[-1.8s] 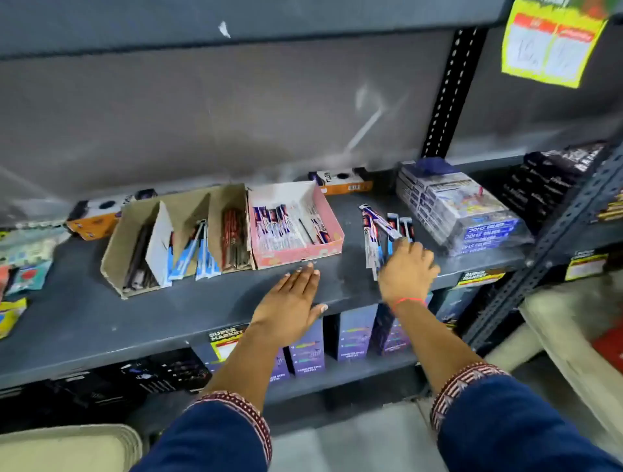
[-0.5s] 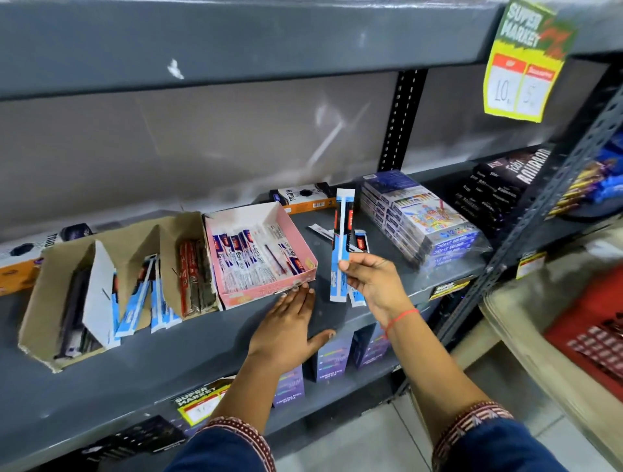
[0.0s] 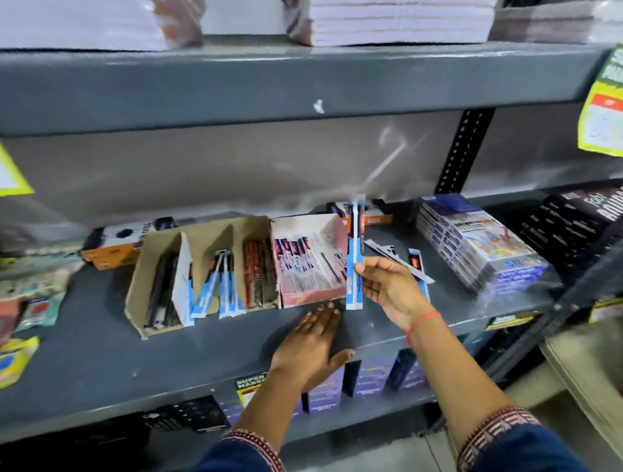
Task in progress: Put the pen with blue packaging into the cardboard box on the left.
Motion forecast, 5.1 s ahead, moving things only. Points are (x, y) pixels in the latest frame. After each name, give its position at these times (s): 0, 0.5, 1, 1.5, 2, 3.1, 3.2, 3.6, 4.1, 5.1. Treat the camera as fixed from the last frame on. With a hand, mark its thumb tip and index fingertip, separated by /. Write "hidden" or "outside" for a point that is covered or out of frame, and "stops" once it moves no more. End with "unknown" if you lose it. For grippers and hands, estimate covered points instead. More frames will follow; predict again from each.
pen in blue packaging: (355, 253) (207, 279) hidden hidden hidden hidden hidden hidden hidden hidden
pen in blue packaging: (419, 272) (419, 272) (419, 272) (419, 272) hidden (324, 272) (297, 286) (269, 292) (224, 280) (207, 281)
left hand: (356, 351)/(340, 297) (211, 358)/(201, 360) (194, 364)/(192, 347) (205, 364)/(195, 353) (284, 331)/(261, 303) (265, 341)/(243, 312) (252, 344)/(229, 315) (248, 343)/(224, 315) (217, 351)/(191, 319) (210, 361)/(200, 349)
right hand: (353, 270)/(354, 267) (215, 284)/(206, 272) (206, 272)/(205, 273) (233, 252)/(230, 255) (397, 266)/(398, 260) (329, 310)/(341, 305) (302, 323)/(315, 321) (274, 326)/(282, 327) (230, 304)/(229, 309) (216, 270)/(214, 270)

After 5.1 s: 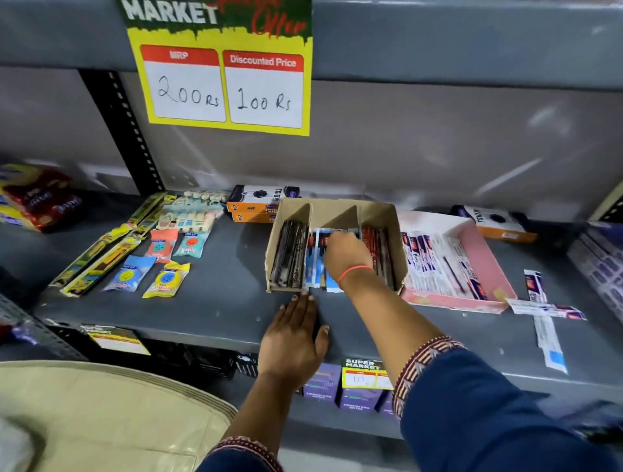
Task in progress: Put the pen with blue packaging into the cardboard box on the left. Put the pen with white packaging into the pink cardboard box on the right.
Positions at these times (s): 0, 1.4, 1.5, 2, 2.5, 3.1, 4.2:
pen in white packaging: (540, 308) (551, 274) (553, 275) (554, 266) (590, 249) (509, 253) (437, 256)
left hand: (321, 331)/(307, 316) (426, 337)/(397, 296) (427, 337)/(397, 295) (429, 345)/(398, 295) (439, 350)/(399, 295) (437, 347)/(398, 296) (413, 339)/(388, 289)
right hand: (343, 247)/(336, 246) (550, 304)/(573, 309) (554, 300)/(559, 306) (590, 290)/(593, 290) (579, 295)/(588, 288) (507, 303)/(515, 299) (452, 274)/(453, 267)

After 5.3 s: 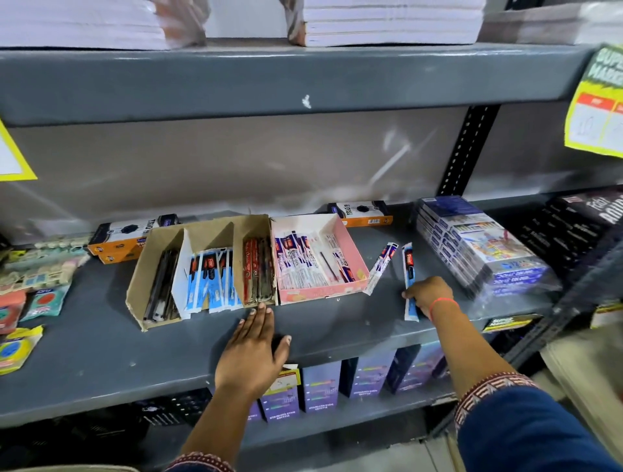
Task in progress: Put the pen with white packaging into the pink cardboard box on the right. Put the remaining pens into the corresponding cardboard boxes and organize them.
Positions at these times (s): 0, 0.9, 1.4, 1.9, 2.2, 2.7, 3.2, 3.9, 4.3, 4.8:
pen in blue packaging: (409, 281) (327, 259) (222, 282) (200, 274) (199, 274) hidden hidden hidden hidden hidden
pen in white packaging: (381, 268) (381, 268) (381, 268) (381, 268) (381, 268) (381, 268) (381, 268) (381, 264) (394, 251) (386, 262)
left hand: (287, 336)/(267, 296) (291, 341)/(269, 297) (216, 341)/(208, 340) (200, 341)/(203, 345) (200, 340)/(203, 343) (217, 338)/(206, 354) (311, 341)/(294, 299) (315, 336)/(297, 299) (313, 331)/(294, 298) (312, 331)/(294, 298)
right hand: (403, 297)/(415, 298) (324, 285)/(338, 284) (231, 294)/(229, 284) (209, 281)/(211, 275) (213, 277)/(213, 274) (276, 253)/(265, 243) (399, 270)/(400, 271) (387, 272)/(389, 271) (390, 280)/(398, 273) (387, 292)/(389, 284)

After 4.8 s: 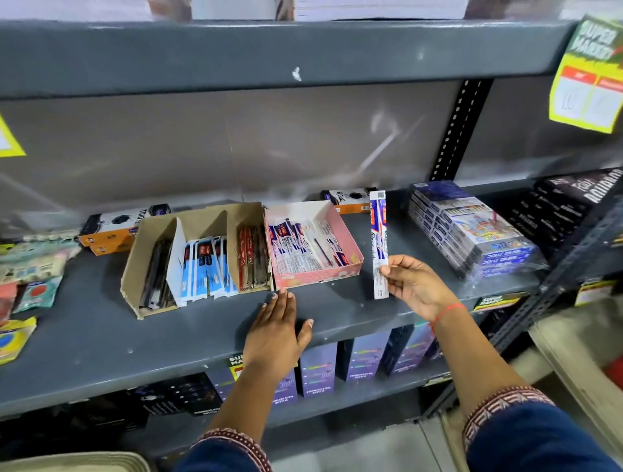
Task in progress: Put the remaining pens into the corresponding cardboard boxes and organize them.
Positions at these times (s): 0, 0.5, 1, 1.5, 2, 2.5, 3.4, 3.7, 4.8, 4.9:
pen in white packaging: (379, 244) (303, 233) hidden hidden hidden hidden hidden hidden hidden hidden
pen in white packaging: (321, 249) (321, 249) (321, 249) (323, 242) (330, 225) (316, 235) hidden hidden hidden hidden
left hand: (308, 314)/(289, 283) (300, 319)/(292, 310) stops
right hand: (380, 274)/(382, 266) (315, 247)/(311, 238) (328, 237)/(329, 236) (324, 248)/(327, 247) (330, 223)/(323, 219) (323, 226)/(318, 214) (334, 235)/(334, 235) (333, 233)/(331, 232) (312, 230)/(312, 229) (303, 246)/(309, 236)

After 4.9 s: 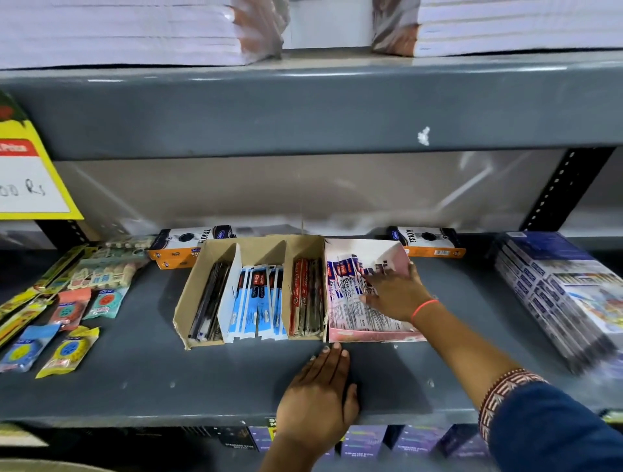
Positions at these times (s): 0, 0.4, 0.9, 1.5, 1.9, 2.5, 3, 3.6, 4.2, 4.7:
bunch of blue-packaged pens: (258, 302) (258, 302) (258, 302) (258, 302) (256, 298) (266, 293) (264, 294) (269, 292) stops
left hand: (353, 391)/(347, 368) (353, 389)/(345, 367) (352, 388)/(346, 367) (269, 374)/(262, 370) (240, 379)/(240, 377) (242, 393)/(239, 371) stops
right hand: (365, 292)/(371, 280) (339, 296)/(342, 269) (337, 304)/(334, 279) (353, 295)/(364, 273) (245, 328)/(241, 285) (255, 316)/(272, 294) (252, 338)/(251, 329) (241, 309)/(268, 289) (238, 304)/(252, 281) (253, 316)/(267, 303)

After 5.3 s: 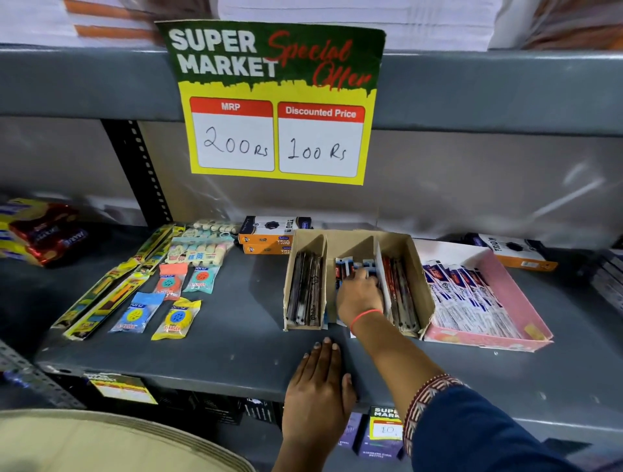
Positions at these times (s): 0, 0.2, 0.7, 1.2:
right hand: (352, 292)/(357, 278) (337, 297)/(356, 276) (333, 295)/(345, 275) (340, 332)/(345, 325)

